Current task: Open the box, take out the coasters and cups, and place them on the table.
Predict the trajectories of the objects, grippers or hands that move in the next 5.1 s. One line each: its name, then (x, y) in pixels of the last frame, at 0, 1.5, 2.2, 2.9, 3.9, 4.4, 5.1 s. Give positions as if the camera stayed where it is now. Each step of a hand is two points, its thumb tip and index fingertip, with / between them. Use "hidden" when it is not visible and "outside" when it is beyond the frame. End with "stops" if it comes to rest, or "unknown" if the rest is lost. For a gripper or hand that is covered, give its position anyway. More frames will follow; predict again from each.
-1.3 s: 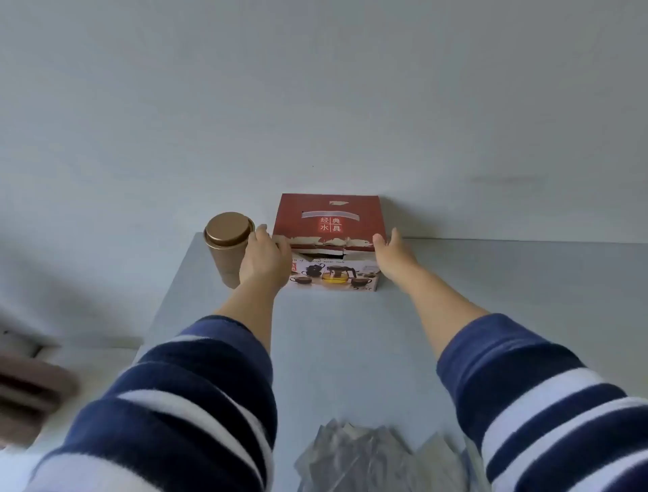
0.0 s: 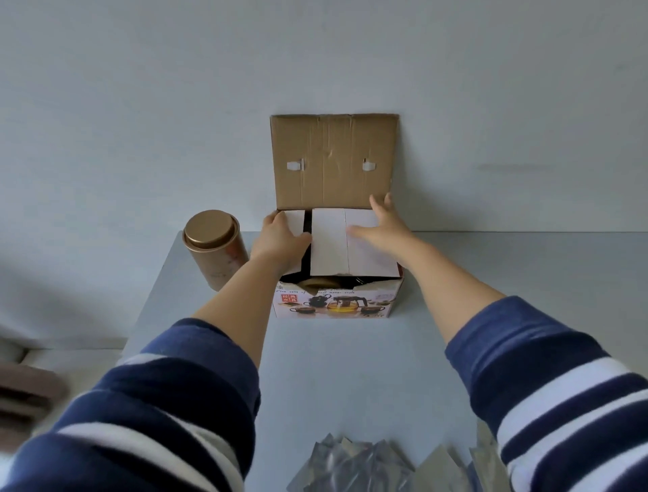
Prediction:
round wooden coaster: hidden hidden hidden hidden (502, 255) (495, 256) (487, 257)
round wooden coaster: hidden hidden hidden (334, 277) (494, 245) (490, 253) (516, 318)
round wooden coaster: hidden (363, 230) (365, 230) (379, 228) (555, 251) (558, 251) (600, 319)
left hand: (304, 231)/(288, 218) (335, 273)/(311, 293) (330, 284)/(293, 280) (345, 283)/(310, 278) (508, 265)/(483, 256) (518, 265)/(468, 233) (554, 333)/(494, 297)
right hand: (343, 229)/(370, 197) (351, 249)/(363, 219) (350, 248)/(361, 228) (357, 249)/(371, 222) (534, 268)/(542, 247) (533, 267)/(564, 236) (573, 338)/(599, 301)

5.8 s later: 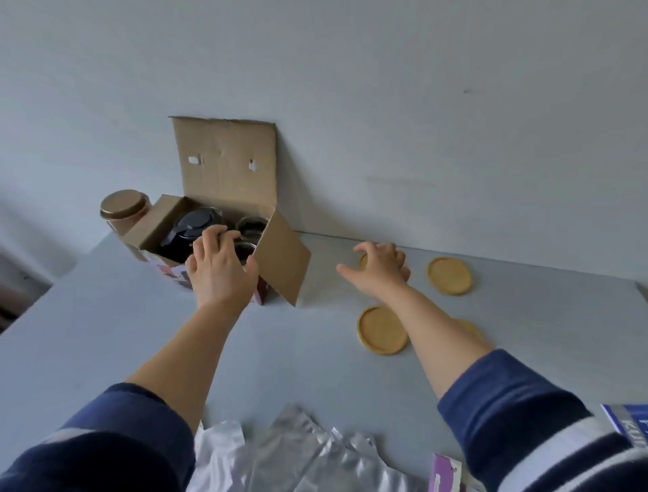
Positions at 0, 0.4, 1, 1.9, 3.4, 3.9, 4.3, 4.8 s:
glass cup with black handle: (244, 253) (240, 249) (240, 256) (359, 239) (378, 259) stops
glass cup with black handle: (252, 228) (248, 226) (246, 225) (427, 225) (455, 266) stops
glass cup with black handle: hidden hidden hidden (250, 240) (250, 240) (249, 241) (248, 242) (242, 204)
left hand: (252, 254)/(234, 230) (251, 262)/(233, 257) (243, 266)/(237, 263) (368, 250)/(344, 227) (233, 258)/(228, 259) (224, 273)/(223, 271) (240, 273)/(229, 276) (237, 270)/(229, 260)
right hand: (338, 264)/(355, 249) (239, 228)/(269, 210) (229, 235)/(268, 216) (401, 224)/(429, 230) (247, 218)/(254, 199) (249, 240)/(255, 225) (255, 246)/(259, 222) (231, 226)/(255, 186)

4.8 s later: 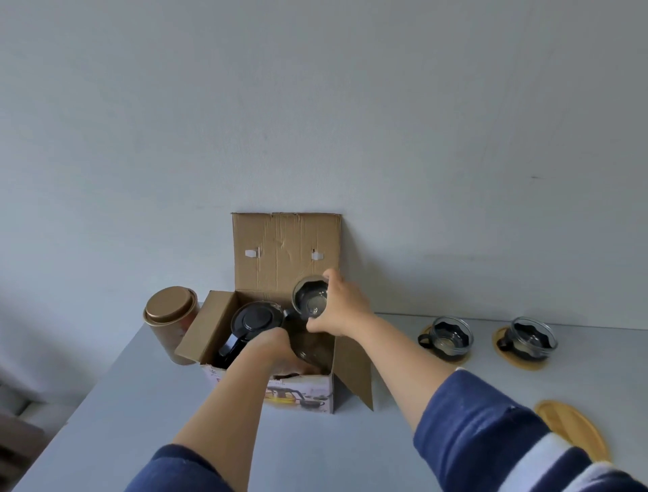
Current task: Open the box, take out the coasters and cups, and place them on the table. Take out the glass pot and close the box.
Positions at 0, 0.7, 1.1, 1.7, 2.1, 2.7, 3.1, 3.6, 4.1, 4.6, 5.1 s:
red cardboard tea set box: (278, 340) (278, 340) (278, 340) (278, 340) (278, 340) (278, 340) (278, 340) (279, 339) (307, 349) (285, 347) (272, 354)
glass cup with black handle: (309, 360) (432, 327) (498, 403) (496, 414) (484, 412) stops
glass cup with black handle: (312, 297) (495, 323) (582, 406) (579, 423) (583, 425) stops
glass teapot with black lid: (257, 324) (257, 324) (257, 324) (257, 324) (257, 324) (257, 324) (256, 326) (277, 324) (299, 316) (290, 300) (345, 285)
left hand: (311, 372)/(295, 359) (444, 349)/(407, 309) (511, 430)/(476, 383) (503, 442)/(475, 390) (478, 439)/(445, 375) (265, 350)/(242, 314) (246, 385)/(216, 334) (212, 357)/(225, 334) (252, 333)/(247, 335) (224, 340)/(212, 320) (201, 340)/(198, 324)
right hand: (306, 323)/(322, 276) (491, 353)/(505, 309) (582, 437)/(585, 392) (585, 457)/(587, 408) (598, 466)/(601, 389) (357, 357)/(353, 328) (219, 329)/(241, 354) (238, 331)/(247, 349) (278, 325)/(284, 332) (288, 292)/(280, 312) (363, 278)/(355, 301)

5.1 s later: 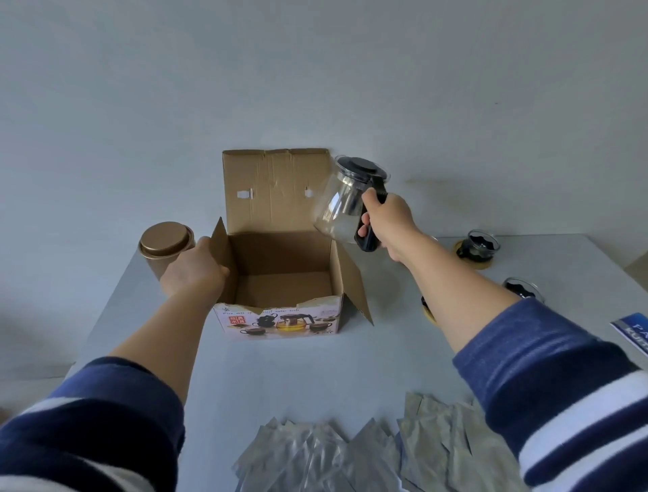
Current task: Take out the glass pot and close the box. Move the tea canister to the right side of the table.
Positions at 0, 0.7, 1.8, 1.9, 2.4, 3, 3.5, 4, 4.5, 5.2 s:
red cardboard tea set box: (280, 274) (274, 277) (255, 294) (256, 297) (252, 298) (258, 268) (266, 253) (272, 248) (265, 247) (265, 247)
glass teapot with black lid: (350, 201) (371, 250) stops
gold tea canister: (168, 251) (168, 251) (168, 251) (168, 251) (168, 251) (168, 251) (168, 251) (168, 251) (168, 251) (171, 266)
left hand: (214, 265)/(207, 252) (201, 270)/(201, 259) (202, 290)/(197, 270) (205, 293)/(199, 271) (205, 291)/(201, 272) (210, 255)/(214, 237) (227, 235)/(217, 223) (238, 230)/(227, 221) (179, 333)/(174, 311) (172, 359)/(168, 337)
right hand: (371, 190)/(367, 209) (372, 251)/(371, 263) (359, 286)/(366, 268) (340, 271)/(344, 253) (282, 263)/(282, 262) (297, 240)/(310, 195) (310, 253)/(311, 230) (306, 249)/(310, 237) (198, 269)/(181, 249) (150, 282)/(196, 247)

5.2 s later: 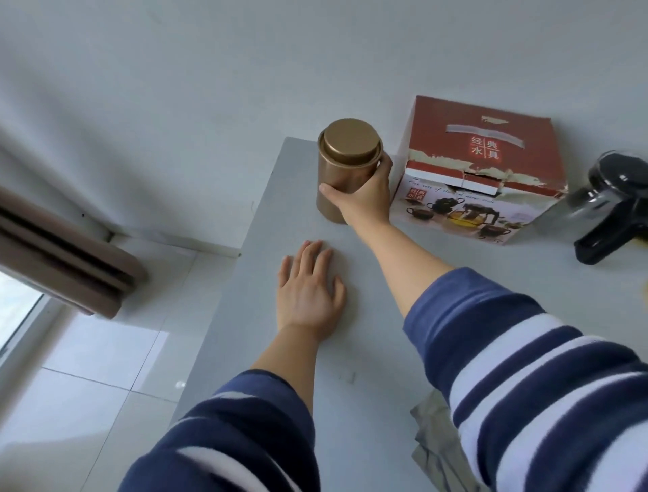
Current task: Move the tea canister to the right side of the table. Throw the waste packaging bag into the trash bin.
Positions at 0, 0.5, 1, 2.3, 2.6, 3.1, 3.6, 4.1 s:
gold tea canister: (347, 169) (550, 197) outside outside outside stops
bunch of silver foil bags: (440, 446) (440, 446) (440, 446) (440, 446) (440, 446) (440, 446) (469, 347) (462, 350)
left hand: (335, 275)/(328, 250) (443, 283)/(422, 249) outside/(632, 291) outside/(625, 287) outside/(627, 292) outside/(556, 366) outside/(537, 431) outside/(581, 487)
right hand: (322, 183)/(373, 151) (513, 219)/(582, 173) outside outside outside outside outside outside

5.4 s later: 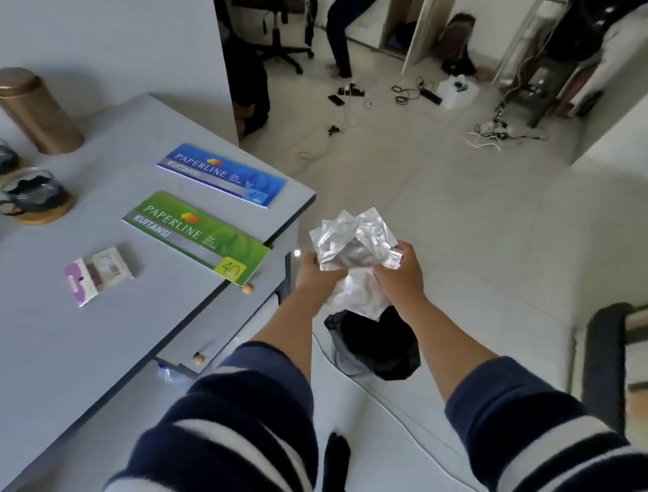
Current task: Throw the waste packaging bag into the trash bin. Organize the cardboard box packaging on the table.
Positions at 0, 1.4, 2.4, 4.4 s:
small purple and white packet: (98, 275) (98, 275) (99, 188) (107, 107)
green receipt book: (196, 236) (196, 236) (173, 229) (159, 152)
blue receipt book: (222, 174) (222, 174) (222, 174) (183, 148)
left hand: (347, 271)/(328, 262) (157, 250)/(136, 232) (109, 169)/(99, 200) (102, 114)/(85, 118)
right hand: (377, 265)/(389, 243) (222, 238)/(223, 213) (140, 237)/(159, 187) (132, 116)/(126, 115)

